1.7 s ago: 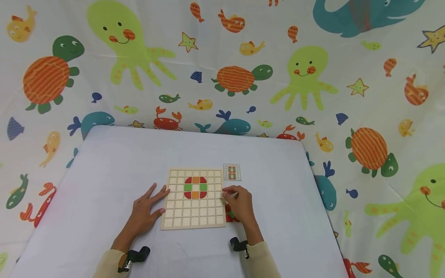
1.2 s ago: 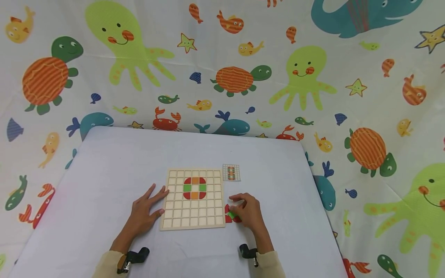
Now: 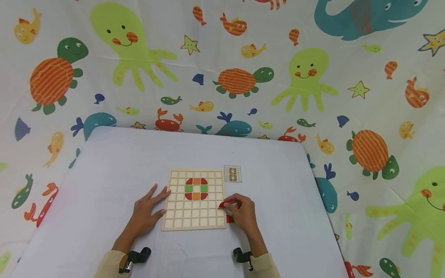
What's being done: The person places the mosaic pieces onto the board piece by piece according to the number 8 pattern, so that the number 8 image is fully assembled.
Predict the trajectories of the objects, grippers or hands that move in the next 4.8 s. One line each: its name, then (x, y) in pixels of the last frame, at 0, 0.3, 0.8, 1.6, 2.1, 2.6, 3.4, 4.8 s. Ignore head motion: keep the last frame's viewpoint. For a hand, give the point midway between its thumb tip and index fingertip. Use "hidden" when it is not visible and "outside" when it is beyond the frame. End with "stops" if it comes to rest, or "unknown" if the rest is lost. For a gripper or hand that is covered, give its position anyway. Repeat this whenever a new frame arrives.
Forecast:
red quarter-circle tile: (222, 205) (212, 205) (194, 207) (188, 206) stops
orange square tile: hidden hidden (239, 210) (239, 210) (239, 210) (240, 210) (240, 210) (211, 207)
right hand: (219, 204) (210, 203) (190, 204) (184, 203) (192, 200) (217, 199) (236, 211) (209, 207)

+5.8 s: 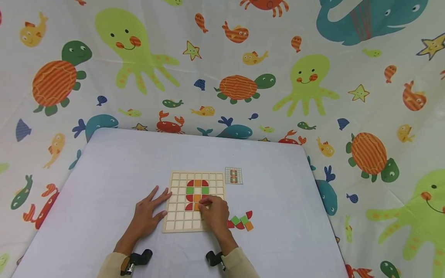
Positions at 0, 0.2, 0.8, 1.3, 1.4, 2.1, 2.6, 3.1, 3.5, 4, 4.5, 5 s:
red quarter-circle tile: (249, 214) (249, 214) (249, 214) (249, 214) (249, 214) (249, 214) (247, 211) (238, 206) (228, 205) (210, 205) (206, 206) (204, 207)
right hand: (194, 204) (194, 204) (197, 201) (224, 202) (230, 203) (246, 215) (245, 213) (232, 209) (223, 207) (208, 207) (203, 206) (201, 207)

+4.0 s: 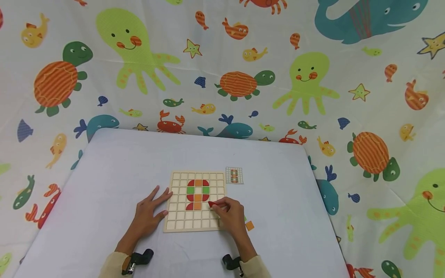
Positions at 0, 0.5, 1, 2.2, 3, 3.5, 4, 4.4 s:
green square tile: (245, 219) (245, 219) (245, 219) (245, 219) (242, 215) (218, 213) (197, 215) (190, 214)
right hand: (209, 206) (203, 205) (202, 207) (237, 215) (239, 216) (217, 215) (195, 215) (187, 215)

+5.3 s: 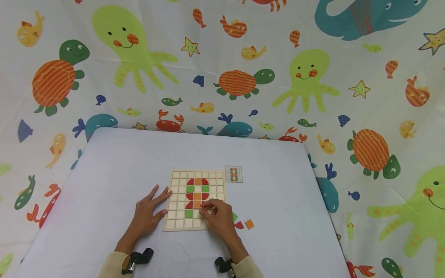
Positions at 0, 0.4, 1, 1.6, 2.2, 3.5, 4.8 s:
green square tile: (235, 216) (235, 216) (233, 217) (227, 214) (207, 213) stops
right hand: (196, 210) (222, 213) (229, 218) (224, 213) (205, 212) (213, 208) (229, 228)

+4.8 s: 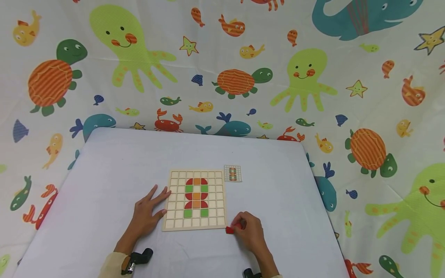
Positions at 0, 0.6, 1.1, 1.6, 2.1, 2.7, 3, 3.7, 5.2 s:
red quarter-circle tile: (229, 230) (229, 239) (230, 238) (225, 234) (201, 223) (189, 222) stops
right hand: (228, 227) (223, 237) (225, 240) (219, 237) (197, 224) (185, 222) (184, 222) (184, 221) (223, 216)

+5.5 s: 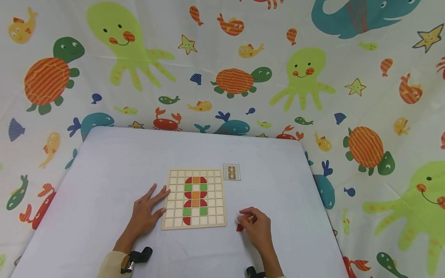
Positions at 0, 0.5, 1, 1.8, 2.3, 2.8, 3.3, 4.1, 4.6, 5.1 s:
orange square tile: hidden (246, 221) (245, 222) (218, 215) (198, 220) stops
red quarter-circle tile: (240, 228) (240, 228) (240, 228) (240, 228) (240, 228) (240, 228) (240, 228) (239, 228) (239, 229) (231, 226)
right hand: (235, 216) (242, 221) (241, 222) (216, 216) (195, 219) (192, 218) (191, 219) (219, 221) (235, 230) (232, 231)

